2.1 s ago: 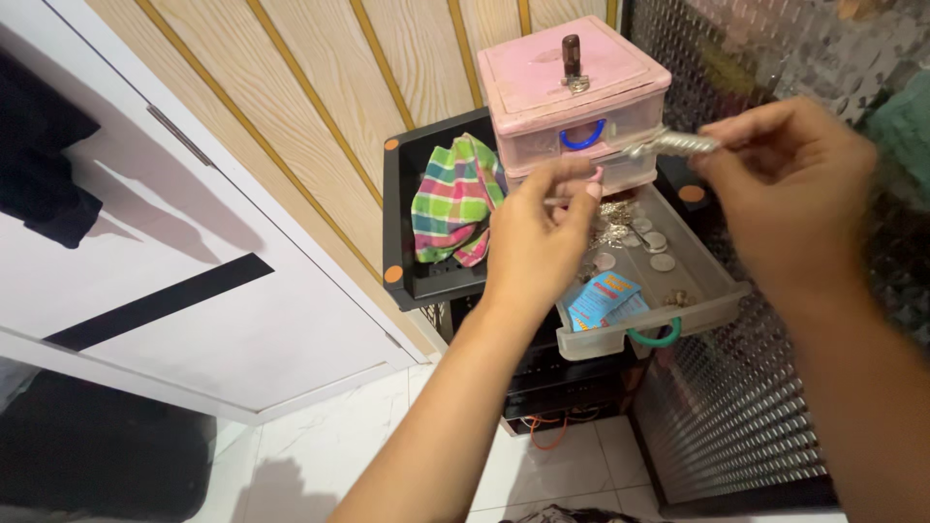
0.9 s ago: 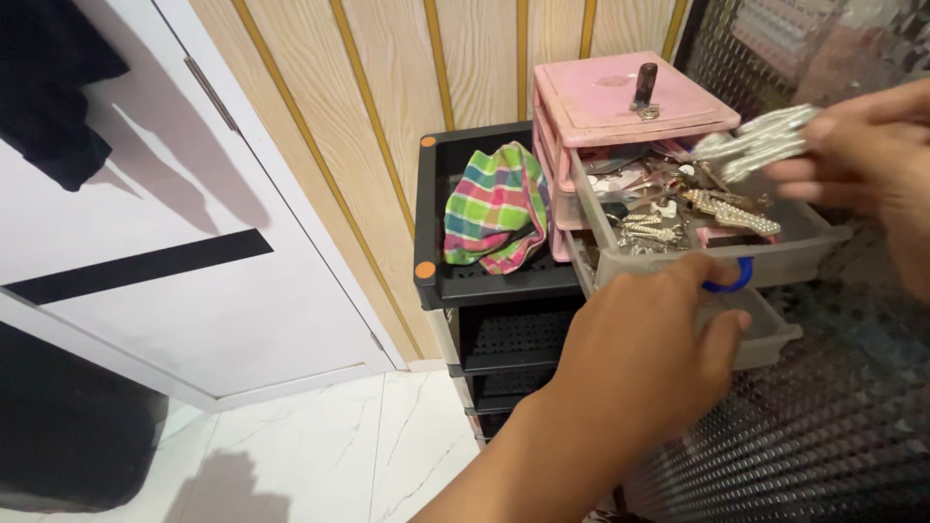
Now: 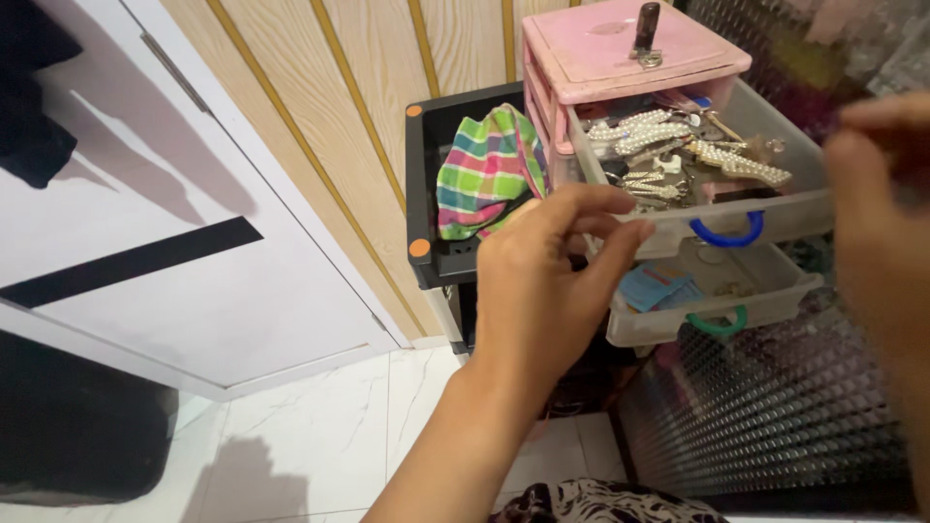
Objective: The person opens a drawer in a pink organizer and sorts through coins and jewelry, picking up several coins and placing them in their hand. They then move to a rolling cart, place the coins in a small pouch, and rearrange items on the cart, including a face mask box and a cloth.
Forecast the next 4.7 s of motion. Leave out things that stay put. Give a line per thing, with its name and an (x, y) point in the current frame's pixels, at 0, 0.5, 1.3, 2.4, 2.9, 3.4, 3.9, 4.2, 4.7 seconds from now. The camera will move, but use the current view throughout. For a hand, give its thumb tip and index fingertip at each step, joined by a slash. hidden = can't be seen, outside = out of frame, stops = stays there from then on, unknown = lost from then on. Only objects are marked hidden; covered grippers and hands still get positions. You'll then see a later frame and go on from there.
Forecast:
clear drawer with blue handle: (697, 189) (675, 147) (630, 83) stops
silver brooch with pearl-tipped pin: hidden hidden hidden (643, 234) (662, 223) (658, 165) (657, 155) (697, 139) (692, 196)
left hand: (638, 227)/(620, 197) (602, 165)/(580, 150) (568, 156)/(544, 161) (582, 228)/(552, 181) (588, 229)/(553, 175) (590, 231)/(551, 171) (585, 230)/(549, 175) (582, 228)/(548, 175) (579, 227)/(566, 186)
right hand: (841, 161)/(839, 146) (756, 193)/(766, 168) (640, 227)/(632, 211) (684, 194)/(673, 192) (659, 202)/(661, 192) (677, 138)/(676, 148) (687, 126)/(672, 134) (719, 105)/(717, 109) (708, 169)/(708, 173)

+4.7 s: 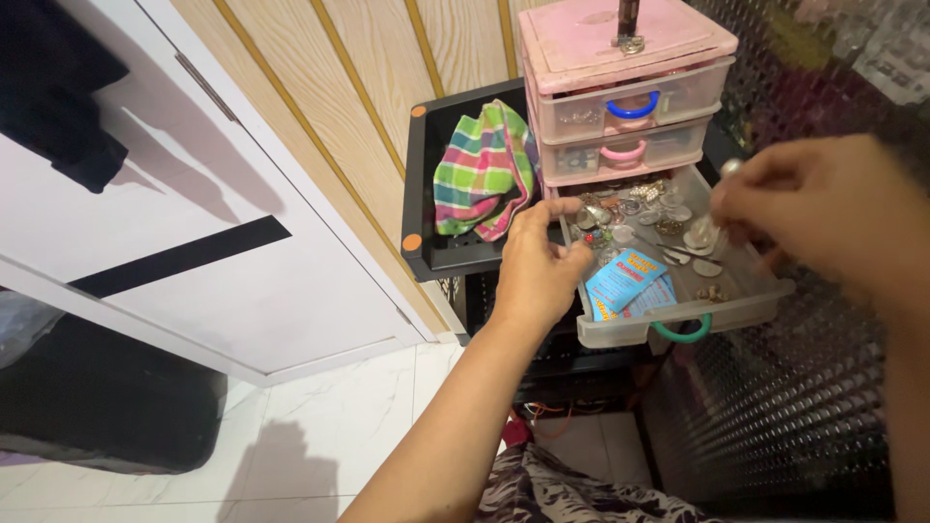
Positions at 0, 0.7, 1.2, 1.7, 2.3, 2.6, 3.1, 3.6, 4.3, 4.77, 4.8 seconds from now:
silver brooch with pearl-tipped pin: (705, 228) (671, 216) (653, 223) (635, 212) (633, 209) (629, 211) (623, 212) (627, 209) hidden hidden hidden
left hand: (584, 249)/(576, 206) (609, 230)/(610, 202) (650, 239)/(644, 233) (629, 222)/(628, 228) (624, 220)/(627, 224) (619, 220)/(624, 224) (616, 222)/(618, 227) (609, 210)/(612, 218) (600, 249)/(562, 211) (601, 257)/(565, 209) (601, 257)/(565, 209)
right hand: (724, 200)/(727, 204) (697, 179)/(694, 207) (683, 185)/(675, 197) (702, 190)/(686, 198) (702, 186)/(688, 195) (702, 193)/(688, 186) (696, 205)/(685, 192) (694, 206)/(685, 198) (685, 226)/(677, 213) (643, 267)/(620, 246) (653, 267)/(627, 251)

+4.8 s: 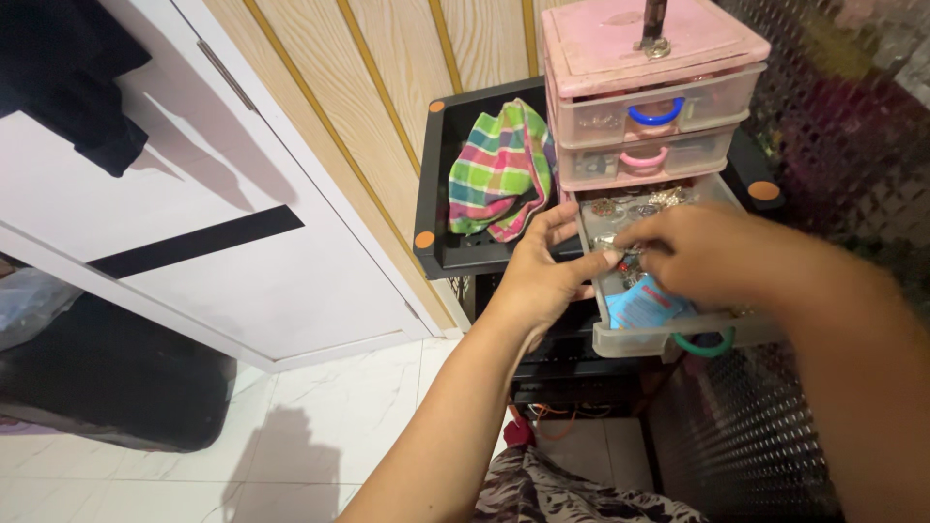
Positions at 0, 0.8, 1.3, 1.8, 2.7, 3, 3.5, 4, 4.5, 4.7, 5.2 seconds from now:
right hand: (663, 270)/(637, 254) (621, 256)/(624, 222) (594, 230)/(600, 202) (671, 230)/(659, 205) (662, 240)/(673, 220) (648, 236)/(657, 226) (677, 261)/(667, 254) (686, 219)/(687, 208) (664, 224)/(674, 216) (664, 235)/(672, 217) (681, 136)/(673, 155)

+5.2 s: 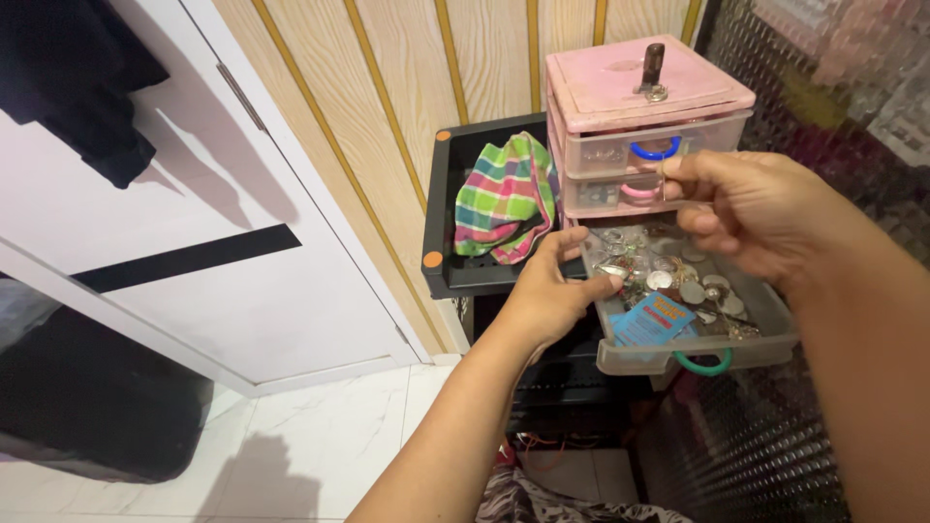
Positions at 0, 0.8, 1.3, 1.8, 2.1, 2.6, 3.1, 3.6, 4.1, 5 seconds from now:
clear drawer with blue handle: (655, 147) (669, 144) (673, 152) (677, 150) (653, 149) stops
small thin pin: (661, 177) (727, 93) hidden hidden hidden hidden hidden hidden hidden hidden
left hand: (620, 283)/(584, 234) (677, 141)/(686, 152) (677, 166)/(685, 182) (662, 160)/(673, 173) (635, 197)/(651, 204) (600, 271)/(589, 217) (602, 272)/(583, 218) stops
right hand: (677, 164)/(669, 182) (737, 91)/(741, 90) (694, 123)/(685, 111) (753, 179)/(747, 186) (702, 251)/(680, 240) (725, 206)/(712, 191) (692, 256)/(669, 216) (710, 239)/(707, 228) (703, 261)/(675, 250) (656, 243)/(647, 236)

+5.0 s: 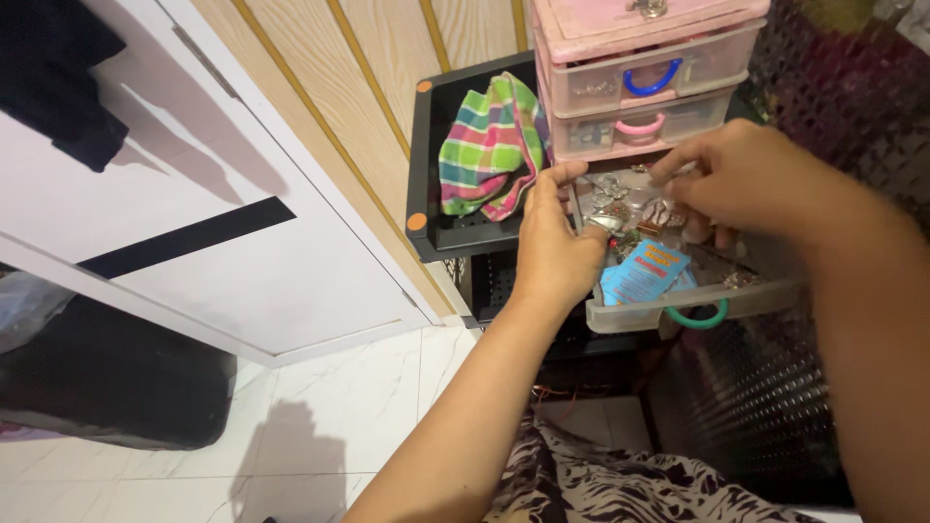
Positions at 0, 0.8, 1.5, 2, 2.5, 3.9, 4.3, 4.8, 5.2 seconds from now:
silver coin: hidden hidden hidden hidden hidden (559, 180) (517, 212) (516, 235) (517, 237)
left hand: (600, 223)/(578, 167) (596, 213)/(594, 190) (584, 179)/(569, 184) (600, 257)/(595, 250) (626, 202)/(629, 200) (563, 191)/(570, 191) (512, 198)/(524, 200) (510, 212)/(524, 195) (507, 211)/(526, 187)
right hand: (662, 190)/(652, 182) (699, 189)/(687, 181) (720, 157)/(715, 159) (681, 181)/(675, 170) (659, 205)/(665, 199) (690, 138)/(663, 144) (626, 204)/(588, 182) (617, 211)/(618, 210) (596, 221)/(613, 219)

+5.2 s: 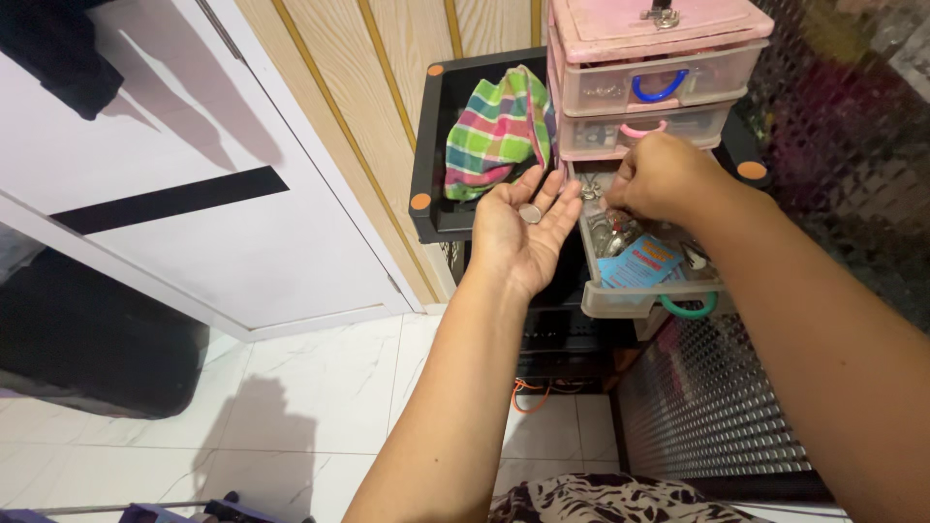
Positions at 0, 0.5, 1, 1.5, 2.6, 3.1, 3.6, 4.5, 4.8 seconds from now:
silver coin: (530, 214) (531, 214) (535, 216) (573, 187) (543, 213) (560, 212) (596, 199) (585, 205) (584, 218)
silver coin: hidden (594, 203) (596, 208) (627, 149) (543, 205) (563, 201) (595, 192) (585, 198) (583, 210)
silver coin: hidden hidden hidden hidden hidden hidden (658, 166) (584, 190) (582, 201)
left hand: (523, 186)/(542, 164) (521, 185)/(541, 166) (525, 186)/(545, 169) (556, 149)/(595, 142) (543, 173)/(547, 154) (550, 171)/(562, 155) (585, 153)/(601, 138) (568, 167)/(594, 143) (568, 179)/(594, 156)
right hand: (608, 204)/(623, 203) (596, 210)/(599, 200) (597, 214)/(611, 207) (618, 125)/(628, 137) (675, 236)/(671, 213) (656, 225)/(667, 220) (673, 151)/(672, 157) (671, 223)/(675, 213) (650, 161)/(650, 164)

